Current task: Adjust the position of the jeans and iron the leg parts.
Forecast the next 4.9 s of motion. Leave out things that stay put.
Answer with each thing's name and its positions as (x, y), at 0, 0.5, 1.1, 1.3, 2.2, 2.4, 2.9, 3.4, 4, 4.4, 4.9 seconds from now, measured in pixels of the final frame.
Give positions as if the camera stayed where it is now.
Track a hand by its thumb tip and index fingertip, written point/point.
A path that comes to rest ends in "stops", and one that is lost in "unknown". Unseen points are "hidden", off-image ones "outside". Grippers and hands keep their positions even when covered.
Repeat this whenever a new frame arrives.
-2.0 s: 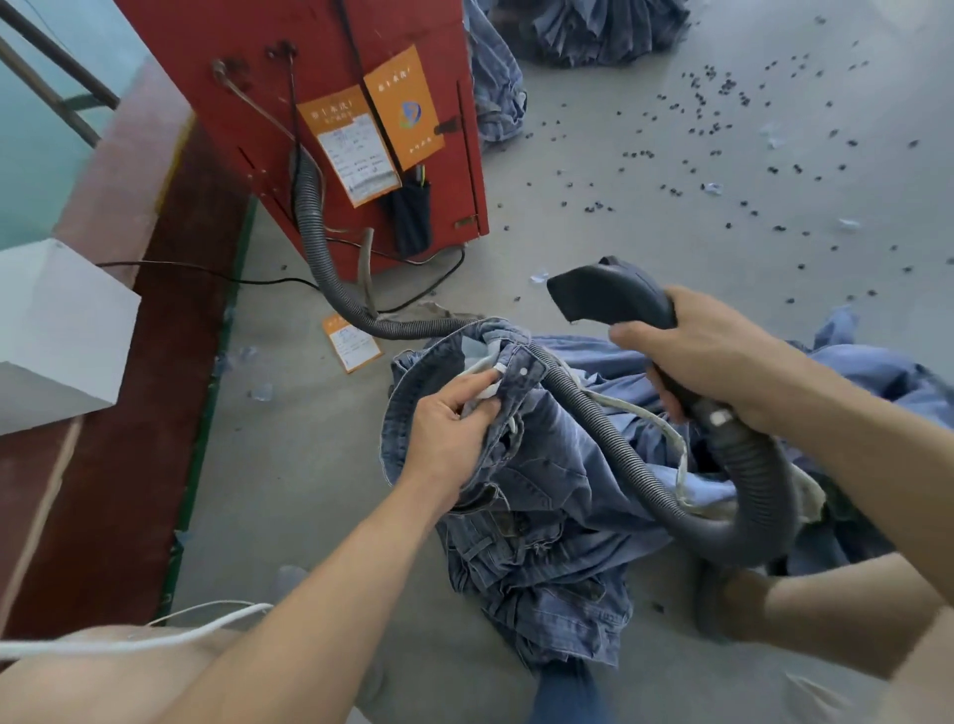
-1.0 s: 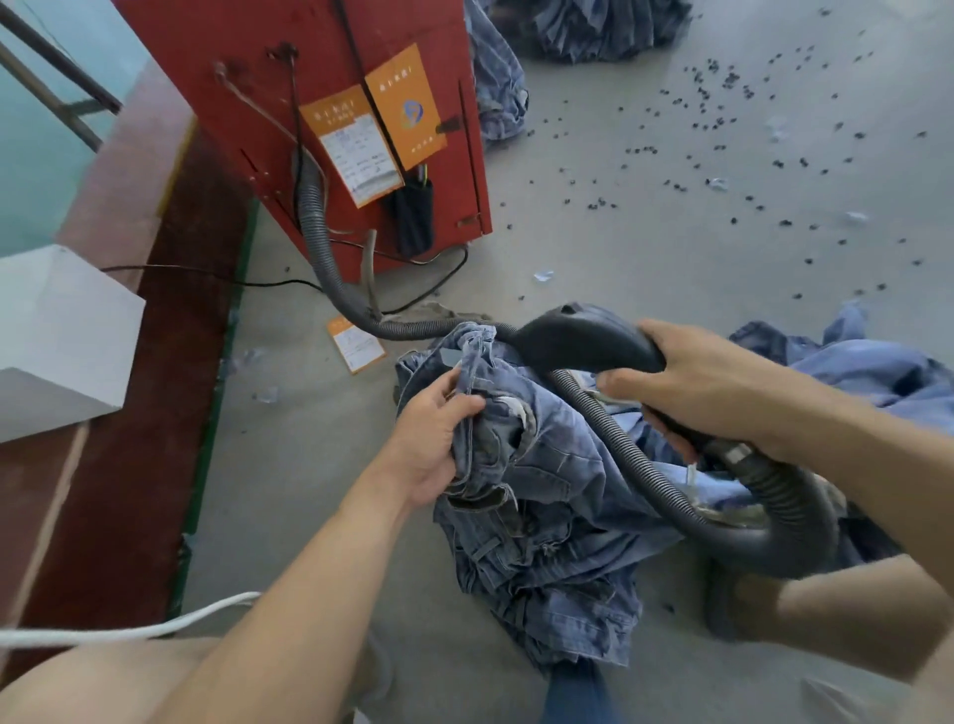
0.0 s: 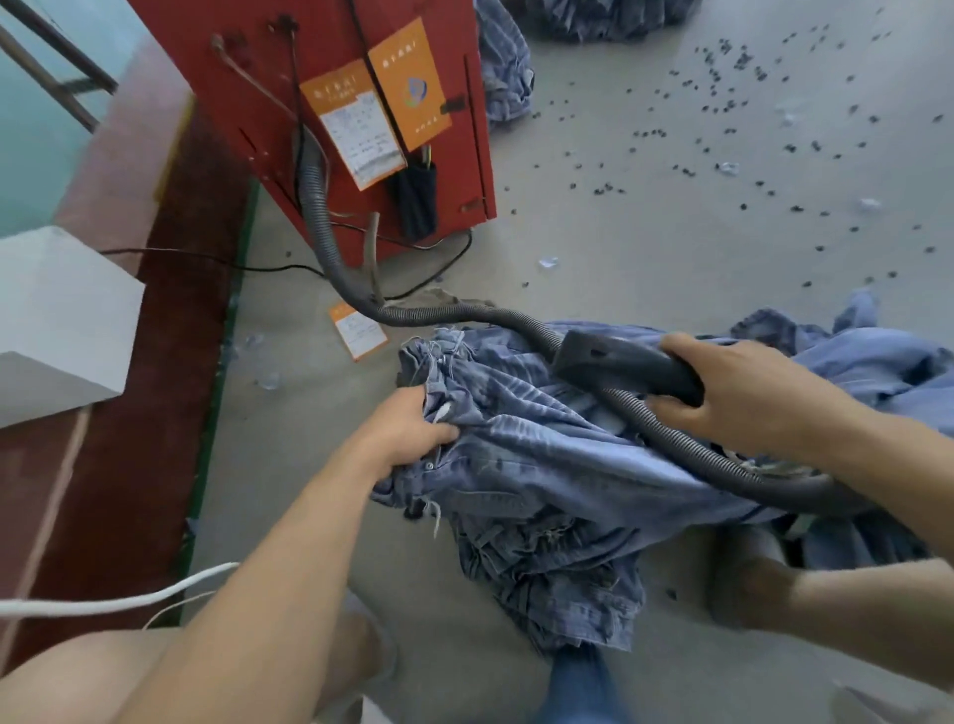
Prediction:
black handheld tool with ribbed hose: (634, 369) (574, 443) (545, 403) (622, 343) (606, 336) (611, 329) (636, 311) (628, 318) (621, 325) (621, 330) (640, 313)
blue jeans: (559, 448) (555, 469) (555, 454) (550, 445) (564, 447) (564, 453) (578, 427) (574, 427) (567, 427) (578, 422) (565, 433)
left hand: (462, 432)/(460, 414) (451, 379)/(466, 387) (442, 367)/(466, 385) (435, 371)/(463, 385) (453, 389)/(458, 391) (437, 420)/(432, 425) (452, 358)/(466, 351) (486, 375)/(480, 385) (464, 352)/(459, 354) (459, 333)/(487, 338) (429, 354)/(396, 352)
right hand: (649, 399)/(665, 378) (602, 474)/(597, 436) (566, 432)/(568, 402) (635, 381)/(650, 365) (607, 367)/(626, 359) (614, 362)/(633, 353) (635, 343)/(651, 331) (629, 353)/(644, 337) (622, 360)/(638, 344) (626, 371)/(643, 355) (646, 355)/(668, 346)

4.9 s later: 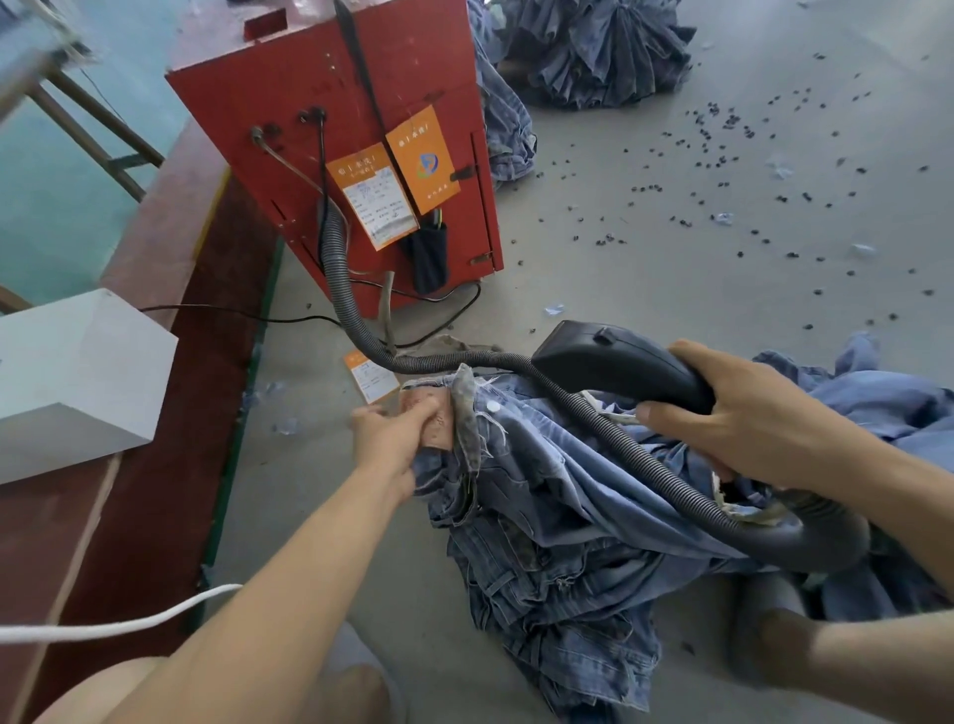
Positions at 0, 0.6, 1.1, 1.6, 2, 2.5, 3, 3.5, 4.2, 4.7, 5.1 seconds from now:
black handheld tool with ribbed hose: (629, 367) (619, 377) (613, 388) (614, 420) (605, 363) (615, 408) (590, 420) (593, 369) (592, 388) (595, 363) (597, 362)
blue jeans: (569, 478) (568, 479) (566, 481) (572, 485) (568, 485) (571, 495) (580, 503) (590, 497) (581, 493) stops
left hand: (438, 403)/(408, 400) (467, 437)/(440, 435) (461, 450)/(442, 455) (473, 409)/(484, 390) (488, 422)/(502, 398) (498, 429)/(512, 397) (504, 446)/(523, 412) (517, 465)/(540, 420) (508, 429)/(531, 426) (496, 439)/(524, 421) (497, 432)/(512, 441)
right hand: (637, 405)/(656, 397) (627, 416)/(638, 400) (620, 426)/(631, 407) (632, 460)/(632, 433) (610, 400)/(628, 392) (625, 443)/(638, 422) (604, 447)/(618, 432) (598, 398)/(610, 388) (605, 416)/(612, 410) (601, 397)/(608, 393) (600, 396)/(608, 393)

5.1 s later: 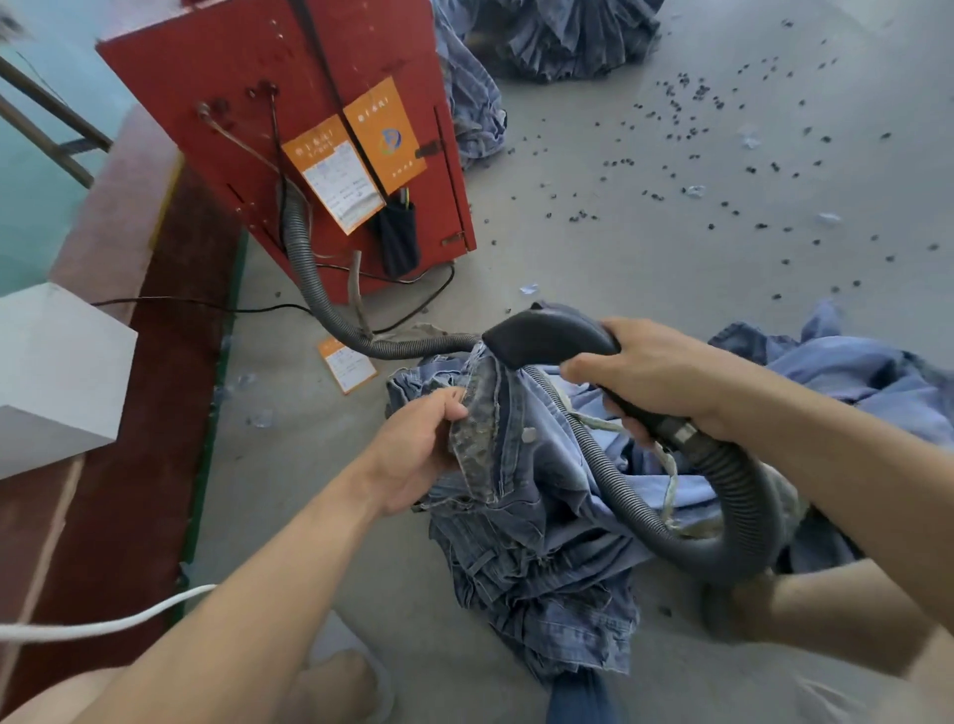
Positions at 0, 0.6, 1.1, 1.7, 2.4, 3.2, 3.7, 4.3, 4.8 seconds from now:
black handheld tool with ribbed hose: (563, 337) (595, 345) (565, 363) (596, 335) (545, 377) (559, 358) (533, 419) (536, 385) (578, 339)
blue jeans: (555, 463) (561, 462) (556, 463) (556, 458) (545, 466) (544, 464) (542, 485) (546, 473) (532, 470)
left hand: (467, 413)/(482, 421) (475, 423)/(473, 441) (477, 429)/(454, 437) (457, 421)/(478, 415) (429, 428)/(453, 430) (444, 382)/(461, 392) (434, 381)/(459, 387) (453, 390)/(457, 360) (445, 381)/(448, 377)
right hand: (567, 372)/(576, 369) (602, 378)/(609, 372) (573, 390)/(581, 388) (595, 367)/(605, 364) (551, 399)/(561, 399) (565, 391)/(582, 385) (544, 444)/(560, 430) (546, 413)/(559, 401) (580, 377)/(606, 370)

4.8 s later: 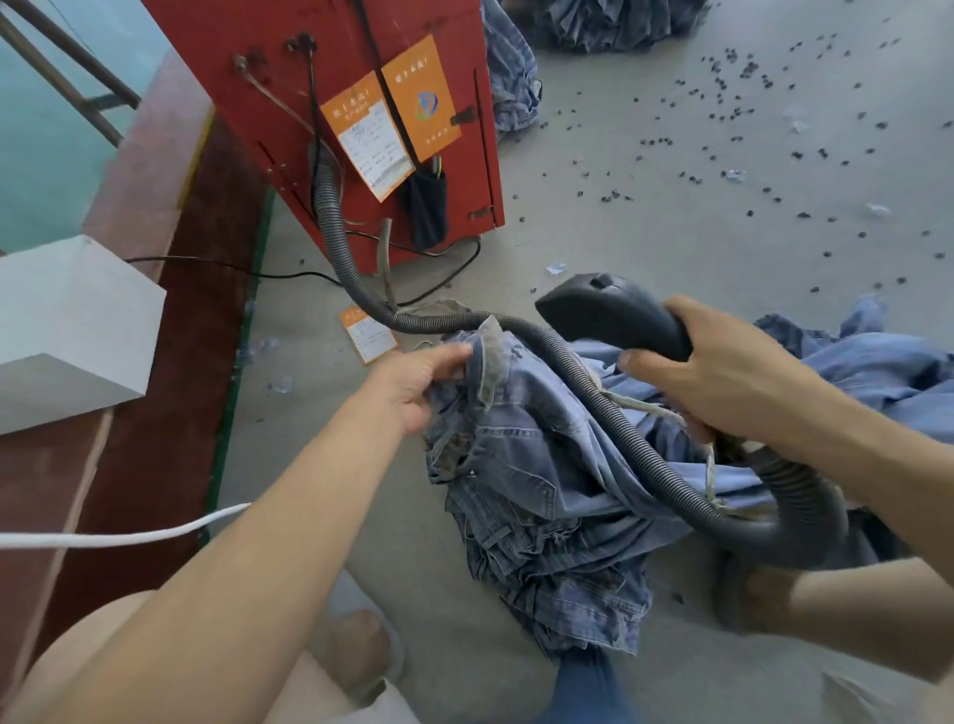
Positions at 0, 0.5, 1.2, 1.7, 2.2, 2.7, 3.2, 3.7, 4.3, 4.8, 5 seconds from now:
black handheld tool with ribbed hose: (623, 315) (635, 311) (602, 374) (604, 341) (632, 296) (632, 325) (667, 267) (613, 332) (571, 336) (627, 296) (633, 298)
blue jeans: (559, 448) (565, 454) (580, 452) (577, 447) (574, 443) (579, 439) (571, 432) (572, 426) (572, 435) (568, 430) (568, 428)
left hand: (477, 354)/(478, 350) (473, 382)/(459, 424) (505, 365)/(522, 372) (490, 350)/(518, 360) (495, 347)/(525, 354) (468, 322)/(525, 341) (475, 348)/(492, 350) (477, 383)/(505, 341) (483, 393)/(513, 342) (496, 344)/(503, 342) (489, 364)/(492, 342)
right hand: (623, 354)/(650, 349) (637, 352)/(659, 345) (619, 405)/(636, 391) (604, 376)/(616, 375) (629, 334)/(637, 332) (633, 366)/(643, 360) (658, 298)/(675, 303) (612, 373)/(629, 360) (577, 371)/(591, 361) (628, 337)/(651, 334) (633, 338)/(658, 334)

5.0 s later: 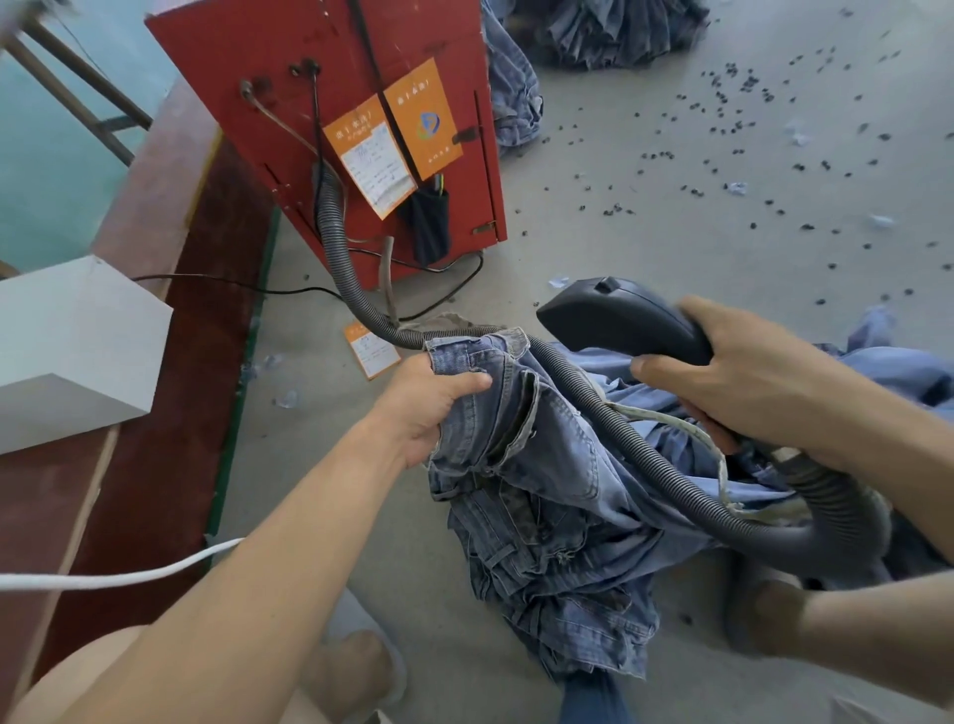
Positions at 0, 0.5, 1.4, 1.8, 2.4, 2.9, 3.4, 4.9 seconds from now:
black handheld tool with ribbed hose: (632, 319) (624, 318) (580, 335) (601, 346) (650, 308) (645, 324) (637, 333) (610, 379)
left hand: (489, 383)/(492, 361) (483, 352)/(508, 349) (509, 427)/(545, 375) (485, 426)/(526, 378) (476, 397)/(483, 390) (501, 415)/(489, 398) (506, 397)/(500, 370) (495, 363)/(506, 354)
right hand: (633, 360)/(658, 356) (626, 358)/(651, 354) (584, 375)/(596, 362) (608, 376)/(622, 371) (648, 342)/(662, 341) (642, 358)/(666, 361) (636, 371)/(658, 366) (623, 412)/(640, 401)

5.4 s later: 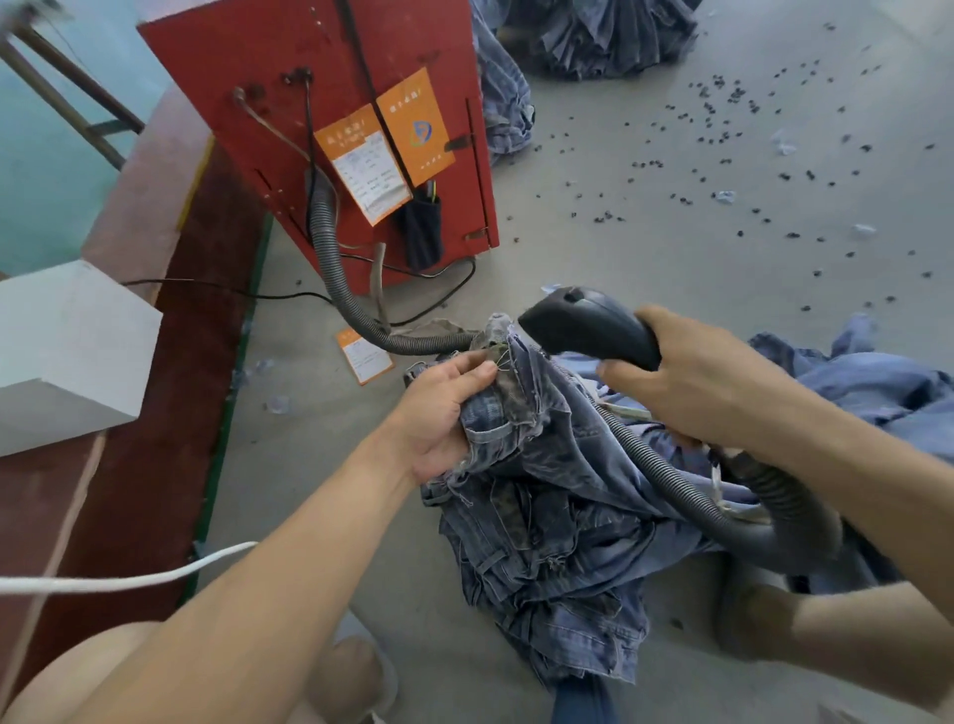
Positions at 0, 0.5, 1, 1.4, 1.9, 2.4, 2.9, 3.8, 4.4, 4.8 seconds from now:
black handheld tool with ribbed hose: (599, 327) (602, 346) (595, 369) (589, 362) (598, 324) (604, 362) (584, 346) (626, 312) (578, 355) (575, 371)
blue jeans: (574, 445) (574, 444) (579, 451) (572, 455) (575, 455) (567, 454) (567, 455) (569, 452) (567, 460) (563, 465)
left hand: (494, 373)/(506, 363) (501, 386)/(507, 359) (504, 401)/(511, 363) (506, 430)/(526, 376) (502, 440)/(533, 386) (486, 372)/(500, 373) (501, 380)/(517, 373) (503, 388)/(522, 376) (492, 373)/(512, 368) (487, 364)/(510, 364)
right hand: (602, 365)/(621, 357) (608, 383)/(629, 369) (606, 399)/(621, 390) (598, 393)/(605, 388) (602, 359)/(610, 364) (608, 395)/(620, 390) (584, 379)/(596, 381) (619, 343)/(633, 349) (584, 389)/(596, 386) (585, 404)/(598, 398)

